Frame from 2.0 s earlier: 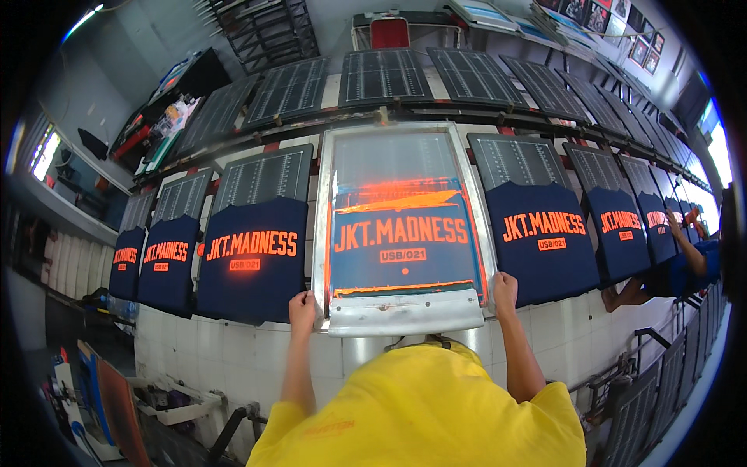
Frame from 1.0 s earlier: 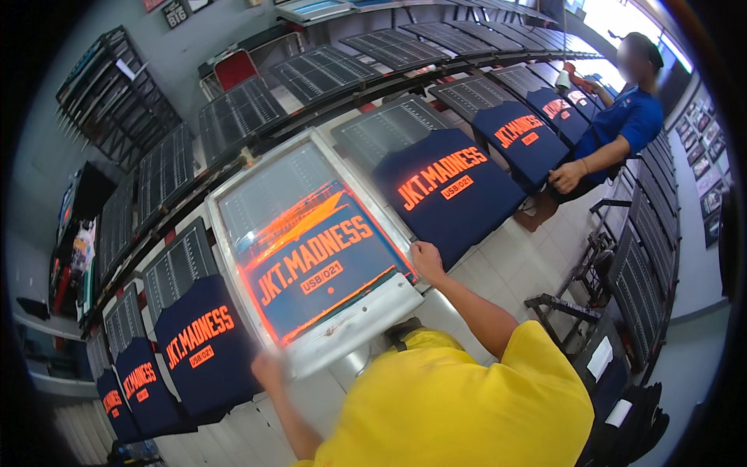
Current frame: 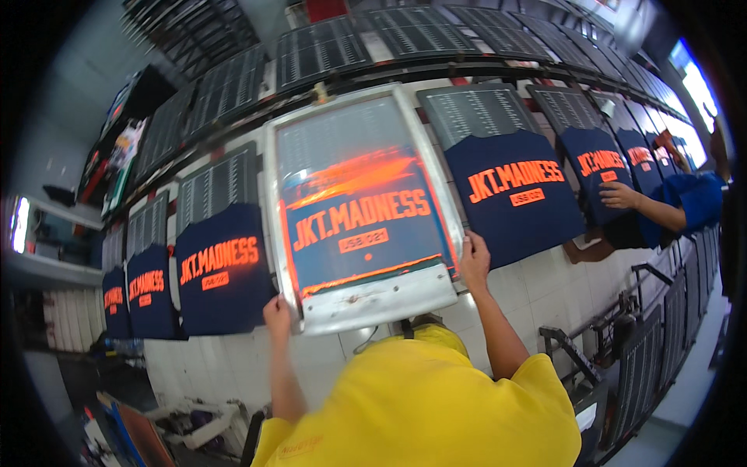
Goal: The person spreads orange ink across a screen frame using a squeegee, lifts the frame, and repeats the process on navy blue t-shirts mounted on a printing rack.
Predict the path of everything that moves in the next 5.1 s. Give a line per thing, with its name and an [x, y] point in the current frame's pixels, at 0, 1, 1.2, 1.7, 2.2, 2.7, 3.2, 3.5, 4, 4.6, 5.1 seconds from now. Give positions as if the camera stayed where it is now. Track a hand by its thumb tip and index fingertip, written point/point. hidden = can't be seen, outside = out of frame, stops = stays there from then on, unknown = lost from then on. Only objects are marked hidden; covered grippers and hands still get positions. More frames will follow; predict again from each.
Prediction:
metal-handled squeegee: [377, 299] [381, 272] [370, 233] [352, 177] [350, 179] [356, 206] [380, 276] [382, 206] [366, 175] [388, 289] [389, 293]
left hand: [280, 295]/[282, 301] [370, 310]/[385, 322] [373, 313]/[381, 327] [373, 318]/[379, 334] stops
right hand: [467, 239]/[467, 232] [399, 280]/[394, 267] [390, 239]/[382, 228] [363, 182]/[360, 173] [360, 182]/[359, 174] [367, 213]/[365, 203] [392, 272]/[391, 265] [396, 210]/[393, 198] [379, 182]/[379, 171] [407, 294]/[402, 284] [399, 319]/[400, 290]

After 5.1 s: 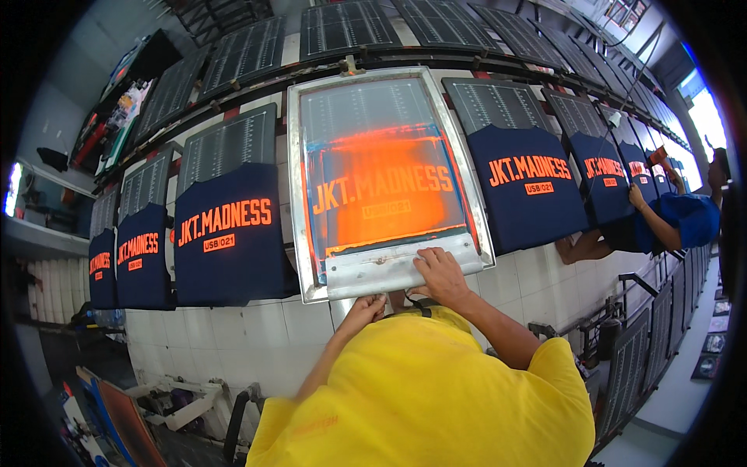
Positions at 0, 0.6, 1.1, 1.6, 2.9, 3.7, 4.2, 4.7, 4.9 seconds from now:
metal-handled squeegee: [403, 267] [401, 266] [401, 266] [401, 266] [405, 246] [395, 188] [385, 200] [394, 269] [386, 240]
left hand: [384, 295]/[385, 307] [291, 275]/[290, 268] [298, 273]/[297, 266] [307, 285]/[303, 265] [334, 266]/[337, 253] [328, 208]/[332, 200] [311, 220]/[315, 211] [321, 283]/[327, 273] [315, 253]/[320, 243]
right hand: [414, 292]/[418, 263] [484, 225]/[484, 216] [486, 223]/[482, 216] [480, 238]/[482, 222] [472, 246]/[470, 237] [457, 173]/[453, 167] [452, 183]/[451, 181] [466, 257]/[460, 250] [457, 233]/[452, 226]

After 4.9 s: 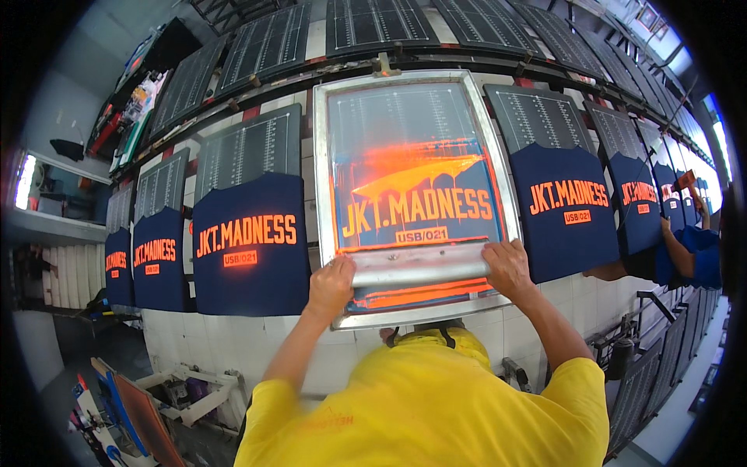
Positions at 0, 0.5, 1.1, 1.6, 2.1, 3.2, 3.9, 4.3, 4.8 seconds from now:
metal-handled squeegee: [419, 264] [411, 178] [429, 293] [420, 207] [414, 164] [427, 299] stops
left hand: [343, 275]/[350, 267] [334, 192]/[340, 181] [353, 301]/[360, 293] [344, 219]/[350, 214] [332, 186]/[338, 178] [363, 319]/[369, 304] [326, 285]/[319, 274] [323, 280]/[326, 281] [322, 280]/[327, 279]
right hand: [493, 263]/[489, 256] [478, 176]/[478, 172] [502, 285]/[496, 275] [488, 203]/[487, 197] [483, 159]/[484, 154] [478, 315]/[490, 288] [525, 252]/[525, 246] [519, 239]/[518, 245] [519, 239]/[516, 246]

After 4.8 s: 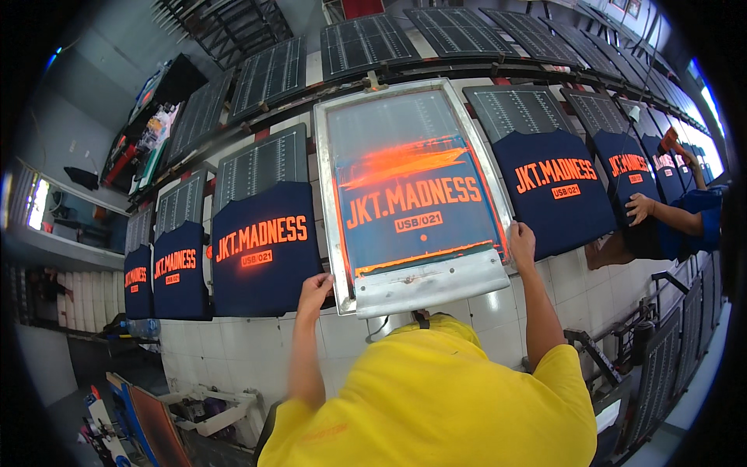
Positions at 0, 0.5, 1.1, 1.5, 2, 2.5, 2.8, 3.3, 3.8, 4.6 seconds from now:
aluminum screen printing frame: [409, 188] [408, 188] [347, 201] [272, 252] [251, 250] [265, 236] [263, 230] [264, 224] stops
metal-handled squeegee: [431, 284] [431, 284] [377, 308] [320, 350] [280, 338] [274, 325] [269, 314] [269, 306] stops
left hand: [332, 275]/[337, 276] [328, 268]/[336, 270] [265, 303]/[276, 305] [223, 363]/[236, 359] [211, 341]/[221, 343] [214, 305]/[224, 312] [212, 292]/[220, 305] [215, 286]/[222, 294] [218, 290]/[222, 291] [216, 288]/[220, 298]
right hand: [513, 221]/[512, 230] [512, 217]/[512, 233] [466, 232]/[466, 247] [385, 257]/[388, 266] [348, 265]/[350, 268] [369, 270]/[370, 274] [365, 261]/[366, 272] [363, 257]/[363, 266] [361, 260]/[365, 266] [350, 258]/[353, 265]

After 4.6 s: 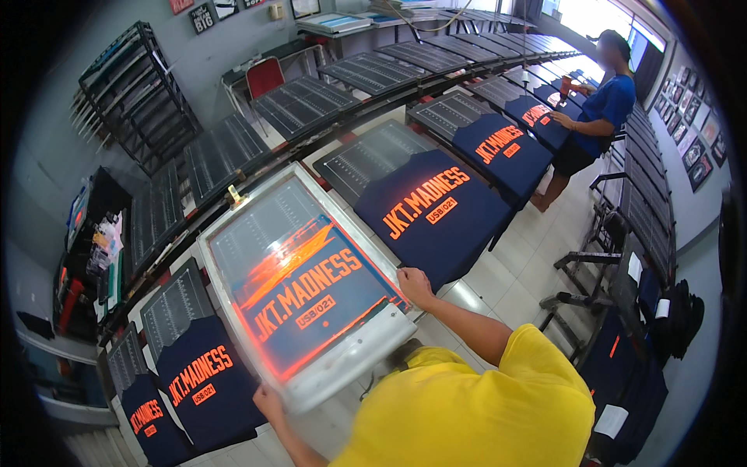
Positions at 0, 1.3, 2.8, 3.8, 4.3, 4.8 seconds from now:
aluminum screen printing frame: [300, 280] [297, 285] [290, 286] stops
metal-handled squeegee: [349, 356] [350, 358] [289, 265] [306, 302] [309, 278] [300, 267]
left hand: [262, 380]/[270, 390] [269, 394]/[272, 389] [361, 368]/[371, 380] [359, 369]/[372, 382] stops
right hand: [400, 270]/[401, 279] [383, 323]/[373, 308] [306, 260]/[300, 253] [320, 295]/[315, 288] [325, 271]/[316, 264] [314, 264]/[310, 255]

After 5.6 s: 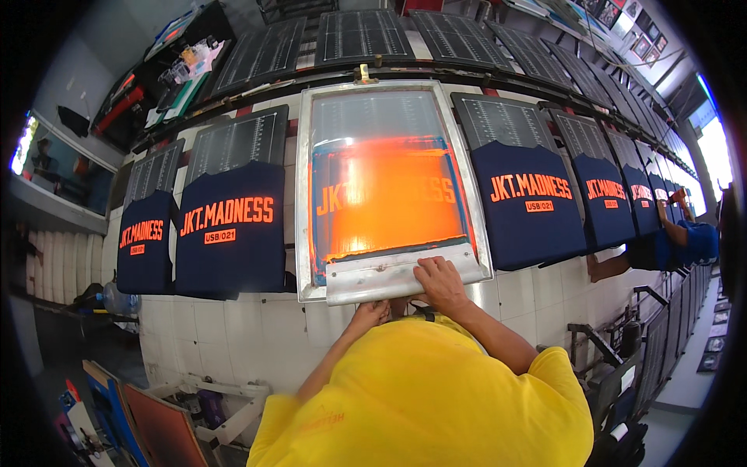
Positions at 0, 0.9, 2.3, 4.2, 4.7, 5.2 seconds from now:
metal-handled squeegee: [404, 273] [402, 273] [403, 274] [395, 178] [388, 225] [388, 262]
left hand: [387, 299]/[387, 307] [298, 268]/[295, 262] [339, 308]/[346, 284] [332, 197]/[337, 188] [314, 239]/[323, 227] [317, 269]/[325, 257]
right hand: [415, 297]/[418, 271] [484, 235]/[483, 228] [473, 287]/[461, 255] [456, 168]/[453, 161] [460, 220]/[456, 213] [458, 265]/[454, 251]

